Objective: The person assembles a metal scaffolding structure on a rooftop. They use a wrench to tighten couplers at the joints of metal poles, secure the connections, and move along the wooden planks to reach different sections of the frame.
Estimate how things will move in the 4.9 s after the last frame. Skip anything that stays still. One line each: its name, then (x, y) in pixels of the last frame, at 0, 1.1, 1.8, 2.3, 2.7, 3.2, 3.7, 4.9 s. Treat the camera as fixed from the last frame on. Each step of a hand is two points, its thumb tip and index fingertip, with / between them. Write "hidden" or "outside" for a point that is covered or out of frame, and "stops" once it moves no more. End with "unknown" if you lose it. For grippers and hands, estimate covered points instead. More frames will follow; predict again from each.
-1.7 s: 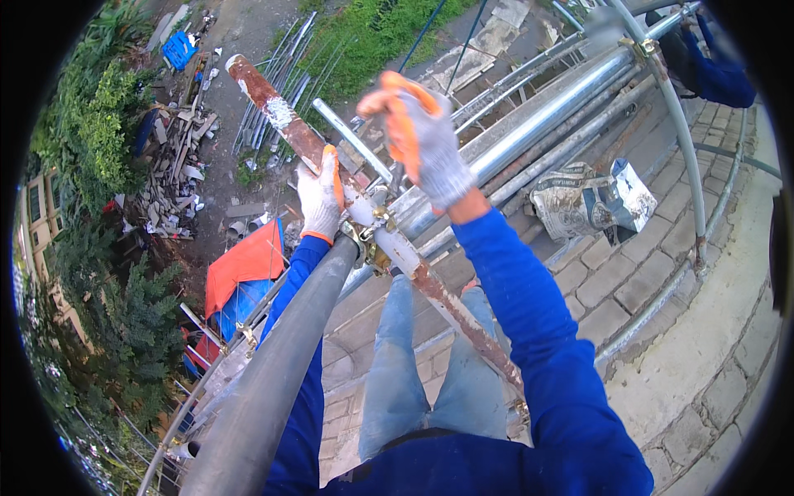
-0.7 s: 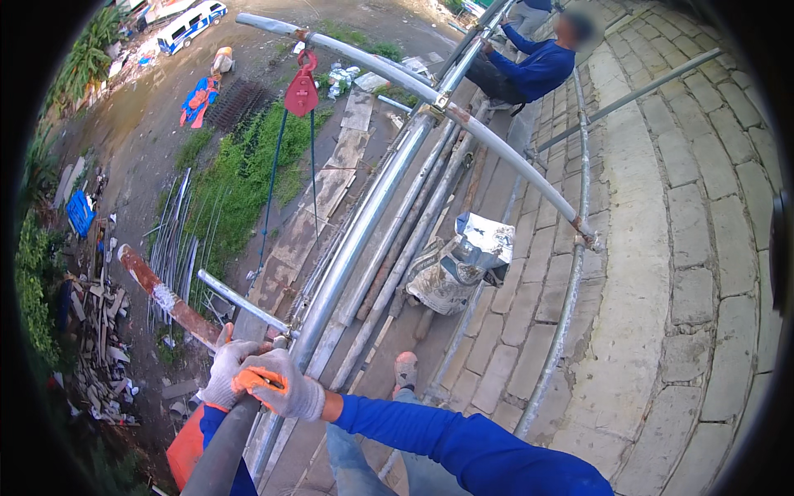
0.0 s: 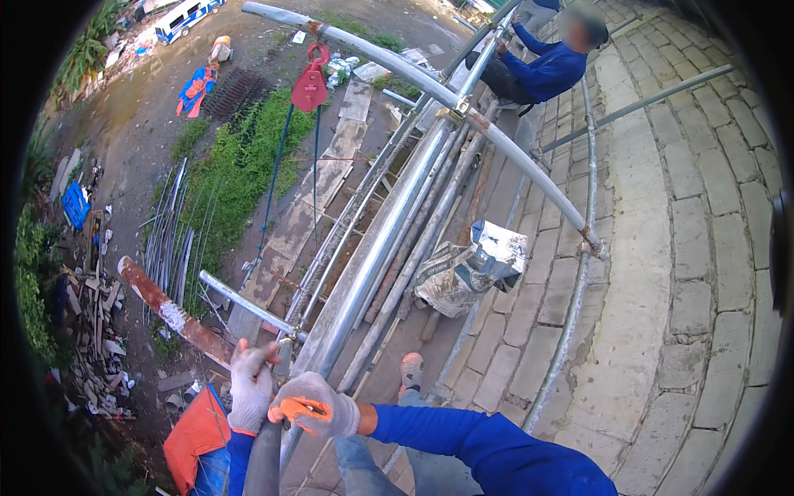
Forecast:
metal socket wrench: (283, 363) hidden hidden (293, 368) (300, 391) (301, 389) hidden hidden
left hand: (265, 366)/(264, 348) (241, 360)/(240, 350) (233, 344)/(238, 345) (271, 365)/(283, 353) (275, 370)/(285, 365) (276, 374)/(287, 371) (285, 373)/(281, 354) (292, 435)/(266, 426)
right hand: (289, 420)/(284, 416) (206, 334)/(214, 337) (219, 320)/(222, 318) (287, 313)/(277, 321) (337, 377)/(325, 385) (340, 409)/(322, 401) (216, 350)/(219, 360) (398, 403)/(403, 402)

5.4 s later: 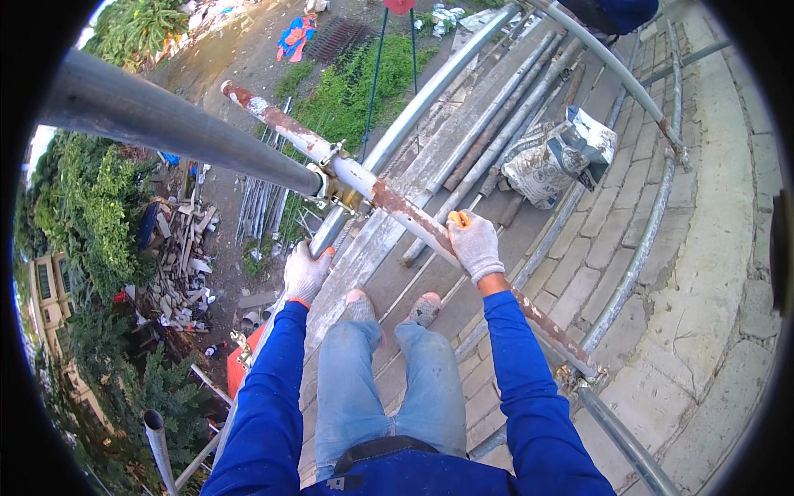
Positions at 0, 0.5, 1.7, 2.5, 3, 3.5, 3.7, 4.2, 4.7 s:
metal socket wrench: hidden hidden (497, 213) (270, 231) (251, 233) (276, 185) (280, 178) (288, 151) (281, 219)
left hand: (331, 253)/(310, 244) (324, 206)/(293, 178) (333, 174)/(329, 147) (330, 192)/(318, 175) (303, 188)/(308, 168) (327, 186)/(312, 169) (327, 179)/(314, 164) (321, 174)/(310, 161) (319, 176)/(310, 166)
right hand: (454, 218)/(459, 221) (460, 219)/(465, 223) (502, 211)/(502, 206) (234, 203)/(231, 199) (217, 221)/(217, 211) (235, 169)/(233, 164) (235, 165)/(231, 158) (241, 156)/(236, 147) (271, 201)/(264, 195)

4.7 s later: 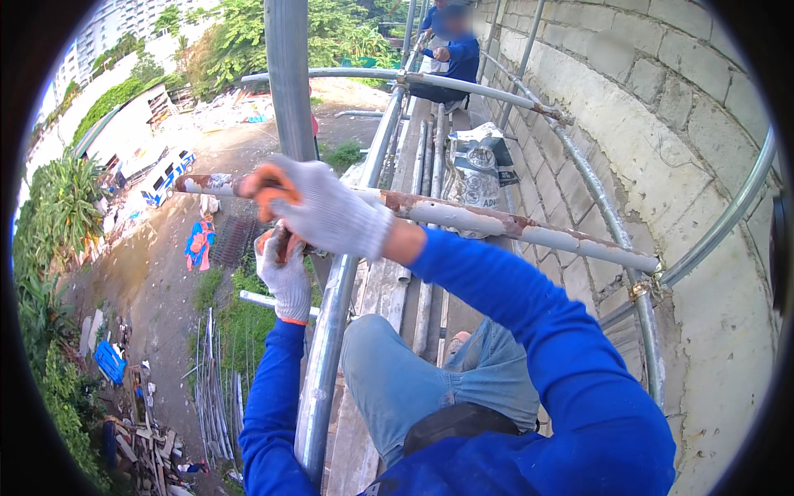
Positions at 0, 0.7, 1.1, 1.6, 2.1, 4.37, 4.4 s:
metal socket wrench: (283, 233) (327, 247) hidden hidden hidden (458, 171) (452, 175)
left hand: (300, 237)/(290, 224) (291, 245)/(285, 229) (290, 248)/(286, 242) (296, 253)/(284, 250) (298, 251)/(279, 242) (353, 327)/(318, 282) (353, 327)/(319, 282)
right hand: (271, 199)/(260, 193) (344, 275)/(341, 261) (201, 204)/(198, 201) (199, 226)/(197, 219) (195, 224)/(195, 222) (473, 207)/(462, 204) (464, 217)/(453, 212)

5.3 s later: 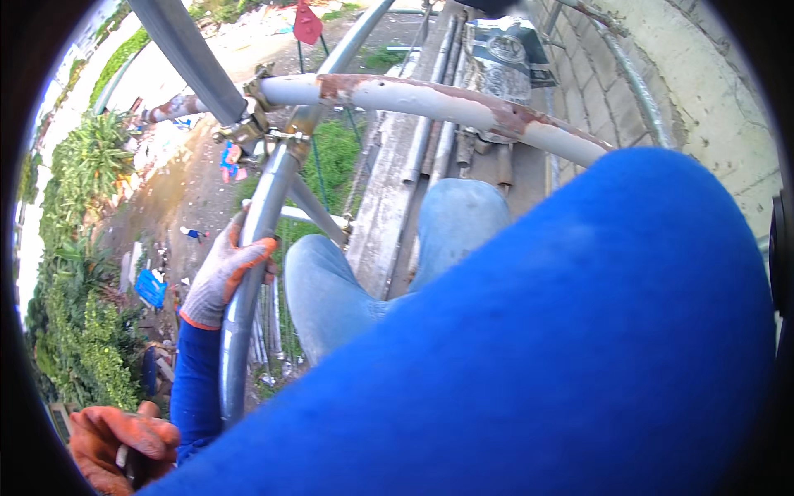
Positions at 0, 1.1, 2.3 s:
metal socket wrench: (131, 461) (317, 141) (293, 172)
left hand: (271, 245)/(255, 207) (298, 202)/(282, 172) (295, 201)/(302, 189)
right hand: (177, 484)/(164, 474) (347, 197)/(324, 148) (332, 210)/(307, 160)

